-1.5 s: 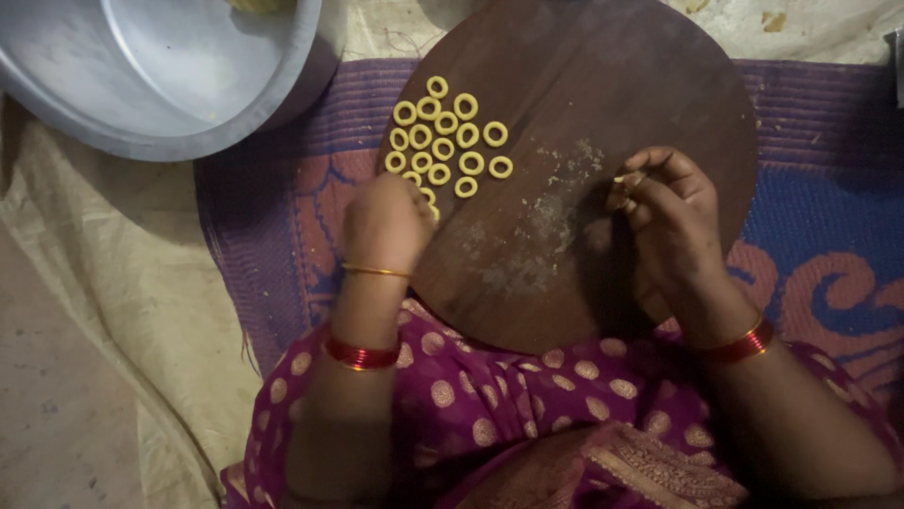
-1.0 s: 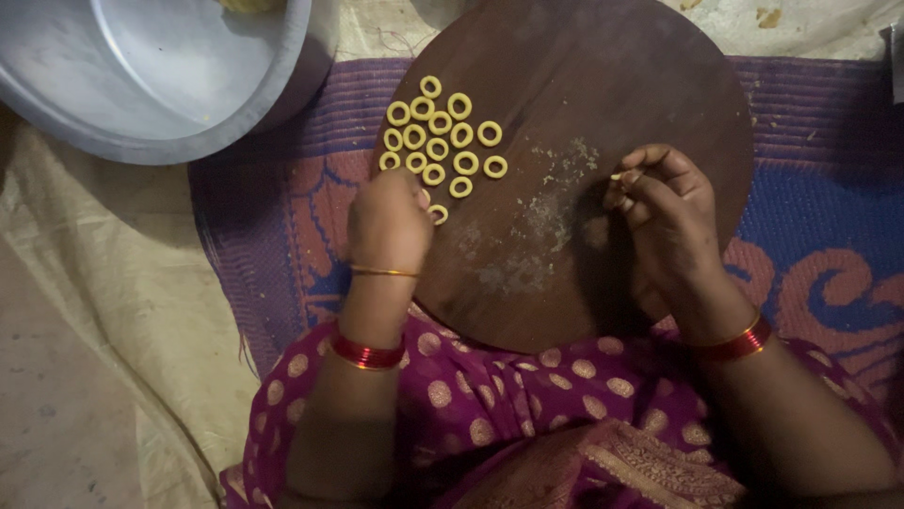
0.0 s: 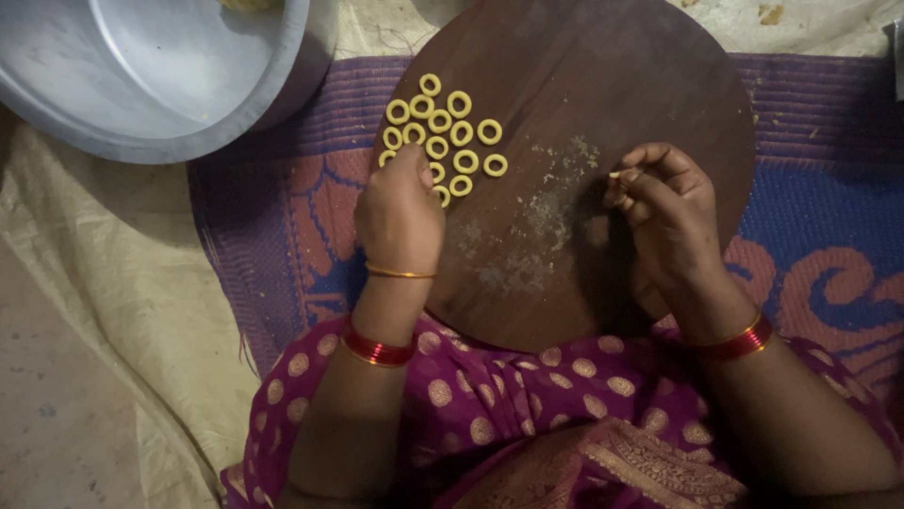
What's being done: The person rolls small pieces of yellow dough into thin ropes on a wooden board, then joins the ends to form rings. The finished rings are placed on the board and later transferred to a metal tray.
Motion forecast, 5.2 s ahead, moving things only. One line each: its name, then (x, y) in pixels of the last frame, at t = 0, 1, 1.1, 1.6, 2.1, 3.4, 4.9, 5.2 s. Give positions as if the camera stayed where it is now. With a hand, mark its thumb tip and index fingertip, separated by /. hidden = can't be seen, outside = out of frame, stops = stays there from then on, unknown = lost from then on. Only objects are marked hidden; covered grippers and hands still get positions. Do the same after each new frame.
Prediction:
small yellow dough strip shaped into a ring: (616, 175) (565, 211) (568, 211) (562, 212) (568, 213) (569, 212) (564, 201) (568, 203)
left hand: (422, 166)/(423, 176) (560, 220)/(561, 187) (558, 212)/(558, 197) (553, 223)/(548, 208) (556, 229)/(563, 214) (558, 239)/(555, 227) (553, 209)/(555, 194) (560, 216)/(562, 198)
right hand: (628, 175)/(629, 160) (586, 208)/(579, 184) (588, 206)/(577, 186) (586, 207)/(577, 192) (587, 205)/(582, 191) (591, 203)/(590, 187) (576, 215)/(586, 176) (576, 214)/(587, 176)

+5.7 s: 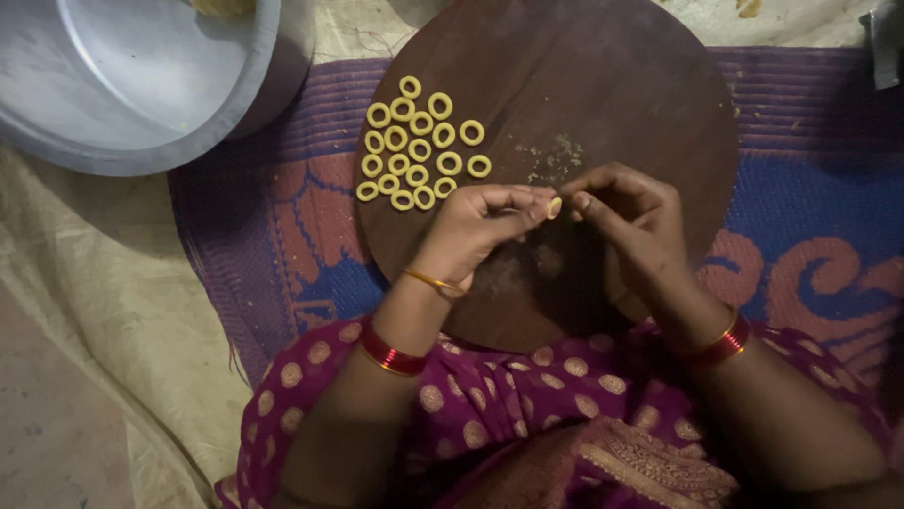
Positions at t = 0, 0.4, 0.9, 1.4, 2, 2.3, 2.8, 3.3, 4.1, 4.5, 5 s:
small yellow dough strip shaped into a ring: (554, 206) (551, 211) (548, 218) (544, 211) (414, 187) (403, 157) (426, 129) (449, 98) (423, 32) (439, 81) (438, 81)
left hand: (536, 211)/(547, 208) (536, 211)/(542, 213) (529, 200)/(544, 211) (529, 201)/(540, 196) (417, 178)/(412, 171) (399, 137)/(390, 129) (453, 91)/(452, 86) (435, 72)/(455, 69) (406, 52)/(426, 14) (425, 67)/(434, 63) (432, 62)/(448, 63)
right hand: (577, 200)/(569, 192) (565, 217)/(555, 203) (562, 222)/(558, 208) (560, 208)/(557, 196) (569, 192)/(557, 181) (555, 205)/(553, 183) (549, 202)/(549, 183) (551, 197)/(551, 176) stops

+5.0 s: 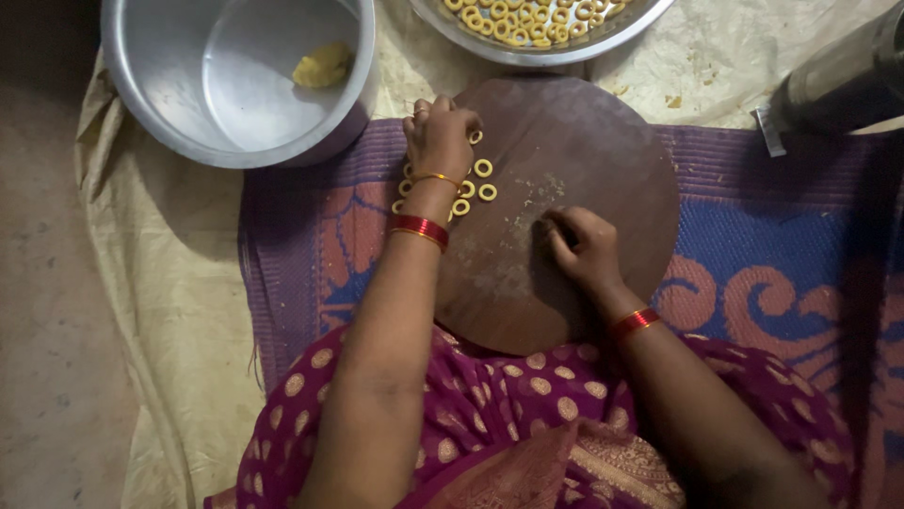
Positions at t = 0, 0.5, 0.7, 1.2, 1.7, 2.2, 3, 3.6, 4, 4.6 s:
small yellow dough strip shaped into a ring: (475, 136) (479, 146) (480, 146) (483, 145) (492, 147) stops
large aluminium pot: (240, 57) (240, 57) (240, 57) (240, 57) (240, 57) (242, 64) (393, 97) (652, 296) (633, 290) (638, 312)
lump of yellow dough: (322, 66) (322, 66) (322, 66) (322, 66) (322, 66) (319, 63) (451, 131) (636, 350) (612, 339) (597, 321)
left hand: (470, 130)/(480, 131) (479, 143)/(483, 137) (478, 139)/(484, 141) (477, 137)/(486, 143) (301, 91)/(344, 101) (314, 145)/(319, 140) (378, 238)/(369, 221) (540, 364)/(544, 344) (536, 342)/(536, 335) (538, 357)/(526, 345)
right hand: (553, 228)/(553, 211) (550, 231)/(553, 213) (550, 231)/(552, 211) (551, 229)/(551, 212) (554, 227)/(555, 209) (555, 224)/(556, 208) (574, 214)/(571, 210) (828, 288)/(803, 241) (763, 303)/(776, 255) (591, 327)/(617, 277)

